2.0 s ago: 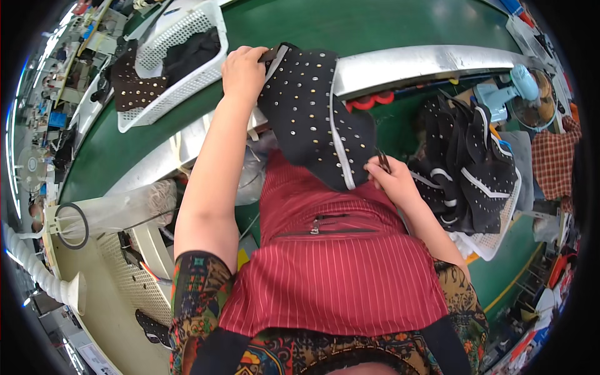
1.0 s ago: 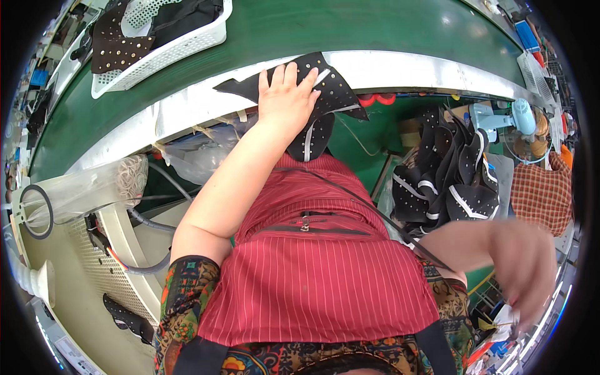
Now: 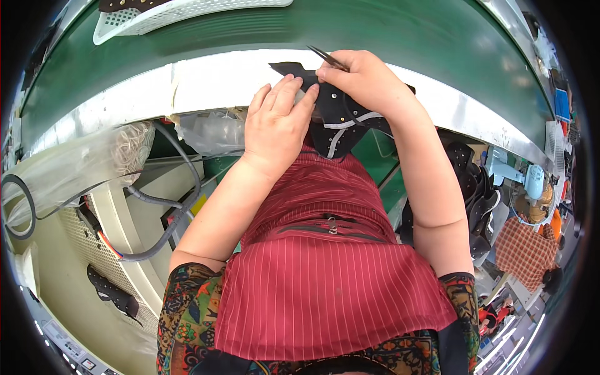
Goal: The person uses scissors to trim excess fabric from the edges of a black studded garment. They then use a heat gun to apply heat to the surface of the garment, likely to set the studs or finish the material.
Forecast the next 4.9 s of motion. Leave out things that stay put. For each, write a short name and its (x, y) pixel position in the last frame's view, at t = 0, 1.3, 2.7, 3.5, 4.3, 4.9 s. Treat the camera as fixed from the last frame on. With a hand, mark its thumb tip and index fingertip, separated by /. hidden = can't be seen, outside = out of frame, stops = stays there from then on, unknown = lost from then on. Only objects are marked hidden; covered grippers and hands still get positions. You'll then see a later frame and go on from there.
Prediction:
black studded fabric piece: (335, 108) (337, 102) (365, 104) (376, 104) (383, 105) (381, 110)
small thread scissors: (331, 60) (381, 70) (374, 70) (403, 78) (410, 77) (413, 79)
thin black binding tape: (347, 108) (372, 110) (367, 116) (394, 114) stops
left hand: (305, 107)/(315, 88) (311, 109)/(312, 75) (349, 109)/(356, 89) (358, 109)/(367, 81) (370, 112)/(381, 83) (381, 88)/(381, 71)
right hand: (321, 72)/(325, 73) (365, 74)/(369, 78) (368, 79)/(371, 82) (391, 82)/(396, 85) (404, 84)/(404, 80) (402, 86)/(401, 77)

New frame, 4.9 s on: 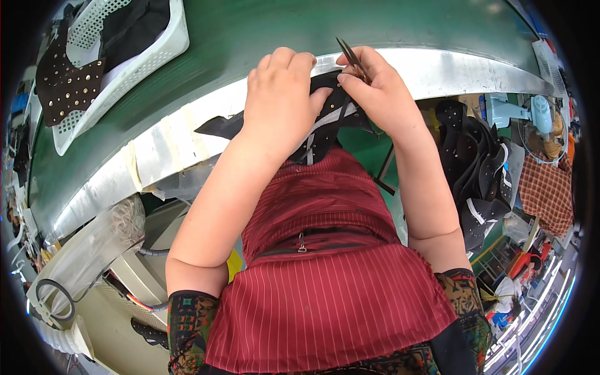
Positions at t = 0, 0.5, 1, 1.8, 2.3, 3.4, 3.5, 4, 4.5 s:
black studded fabric piece: (328, 111) (319, 143) (325, 205) (336, 236) (319, 220) (371, 195) (424, 176) (351, 114) (327, 144)
small thread scissors: (353, 60) (362, 96) (401, 172) (398, 169) (355, 195) (423, 168) (423, 175) (422, 207) (412, 264)
thin black binding tape: (344, 108) hidden hidden hidden hidden (333, 183) (419, 158) (368, 129) (304, 112)
left hand: (320, 86)/(312, 67) (314, 109)/(315, 101) (324, 165)/(326, 153) (334, 213)/(339, 184) (303, 185)/(296, 173) (324, 37)/(298, 55) (451, 21)/(460, 10) (274, 32)/(266, 25) (246, 94)/(245, 83)
right hand: (341, 74)/(340, 62) (342, 117)/(342, 95) (372, 196)/(373, 177) (375, 197)/(376, 167) (346, 209)/(352, 189) (420, 172)/(421, 173) (462, 158)/(462, 158) (420, 226)/(421, 206) (403, 265)/(403, 247)

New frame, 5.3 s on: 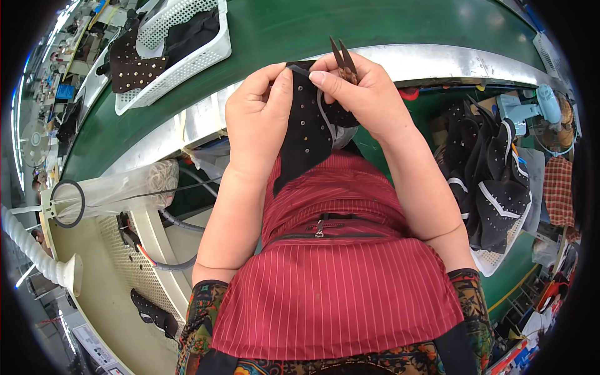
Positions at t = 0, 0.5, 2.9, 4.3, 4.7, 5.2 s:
black studded fabric piece: (311, 112) (312, 116) (286, 133) (279, 142) (276, 135) (278, 137)
small thread scissors: (344, 62) (347, 52) (294, 85) (278, 97) (275, 85) (288, 84)
left hand: (287, 74)/(288, 69) (286, 77)/(292, 70) (252, 111)/(257, 99) (261, 121)/(263, 122) (257, 118)/(264, 113) (253, 120)/(262, 110)
right hand: (313, 77)/(316, 80) (314, 69)/(320, 72) (283, 107)/(278, 90) (277, 112)/(284, 105) (270, 101)/(273, 89) (282, 101)/(288, 96)

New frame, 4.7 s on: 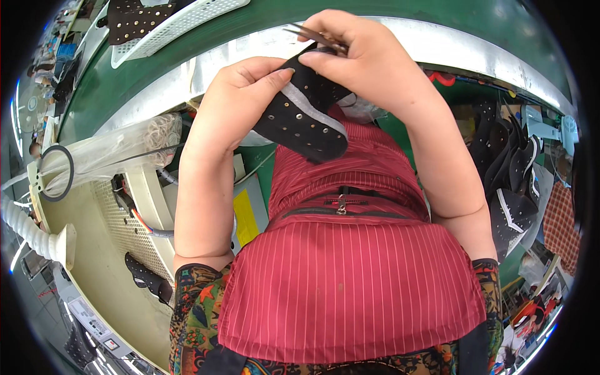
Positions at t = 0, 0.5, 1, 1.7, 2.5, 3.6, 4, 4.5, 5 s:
black studded fabric piece: (309, 98) (311, 100) (316, 95) (311, 101) (314, 94) (311, 102) (314, 95) (321, 89) (320, 95)
small thread scissors: (319, 38) (334, 41) (322, 36) (308, 45) (321, 36) (300, 57) (326, 51) (329, 34) (319, 51)
left hand: (288, 74)/(295, 69) (283, 77)/(293, 65) (284, 85)/(294, 69) (291, 90)/(301, 77) (283, 93)/(298, 69) (293, 81)/(298, 76) (291, 87)/(300, 75) (288, 90)/(303, 75) (281, 101)/(298, 77)
right hand: (310, 57)/(313, 43) (324, 59)/(330, 54) (316, 51)/(321, 40) (302, 65)/(305, 52) (316, 54)/(322, 50) (300, 68)/(300, 61) (327, 68)/(329, 56) (327, 47)/(333, 45) (317, 61)/(316, 46)

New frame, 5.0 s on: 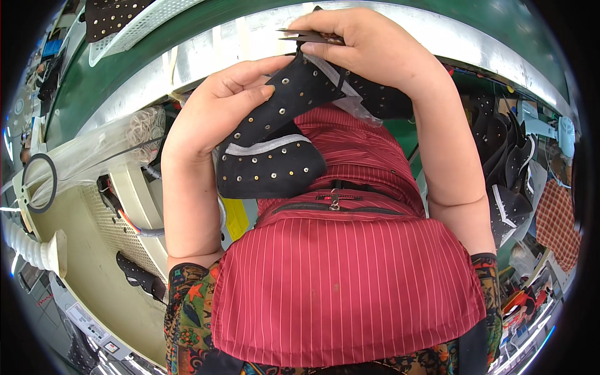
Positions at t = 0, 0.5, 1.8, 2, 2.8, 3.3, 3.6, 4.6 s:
black studded fabric piece: (314, 84) (321, 88) (323, 80) (325, 80) (329, 81) (333, 77) (332, 77) (317, 78)
small thread scissors: (314, 37) (305, 49) (345, 23) (340, 17) (325, 33) (330, 21) (326, 22) (350, 41)
thin black binding tape: (341, 80) (332, 88) (355, 85) (357, 85) (349, 88) (353, 85) (351, 87) (324, 49)
left hand: (271, 91)/(290, 64) (292, 76)/(293, 61) (294, 80)/(297, 66) (296, 82)/(302, 66) (306, 72)/(307, 67) (305, 73)/(308, 58) (305, 76)/(308, 58) (288, 57)/(293, 57)
right hand: (312, 47)/(311, 31) (306, 62)/(308, 52) (329, 46)/(340, 42) (330, 34)/(347, 38) (327, 53)/(330, 44) (337, 40)/(346, 40) (333, 39)/(342, 37) (350, 53)/(355, 47)

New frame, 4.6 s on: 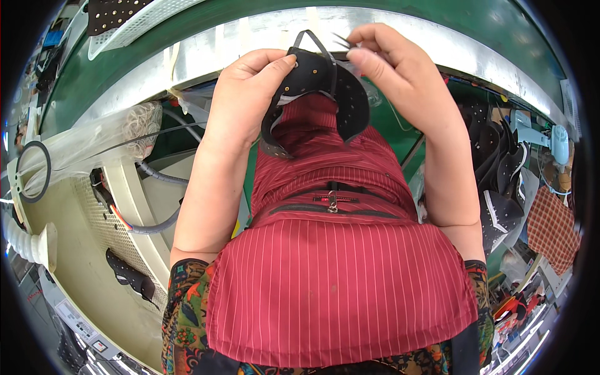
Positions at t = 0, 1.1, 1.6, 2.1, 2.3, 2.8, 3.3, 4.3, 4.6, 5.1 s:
black studded fabric piece: (317, 80) (241, 90) (263, 108) (320, 284) outside hidden hidden (301, 39) (307, 25) (308, 28)
small thread scissors: (352, 45) (356, 159) (439, 270) (396, 166) (403, 153) (415, 124) (423, 103) (451, 68) (395, 21) (426, 50)
thin black binding tape: (325, 53) (266, 113) (450, 226) (395, 103) (386, 89) (341, 34) outside (362, 23) (345, 3) (387, 35)
left hand: (290, 58)/(294, 58) (186, 74)/(185, 64) (156, 47)/(152, 34) unknown
right hand: (351, 57)/(355, 51) (329, 166)/(325, 142) (460, 310)/(453, 304) (383, 169)/(389, 162) (432, 124)/(429, 113) (431, 113)/(434, 111) (427, 111)/(428, 110) (437, 69)/(429, 54) (372, 32)/(359, 7) (409, 46)/(409, 35)

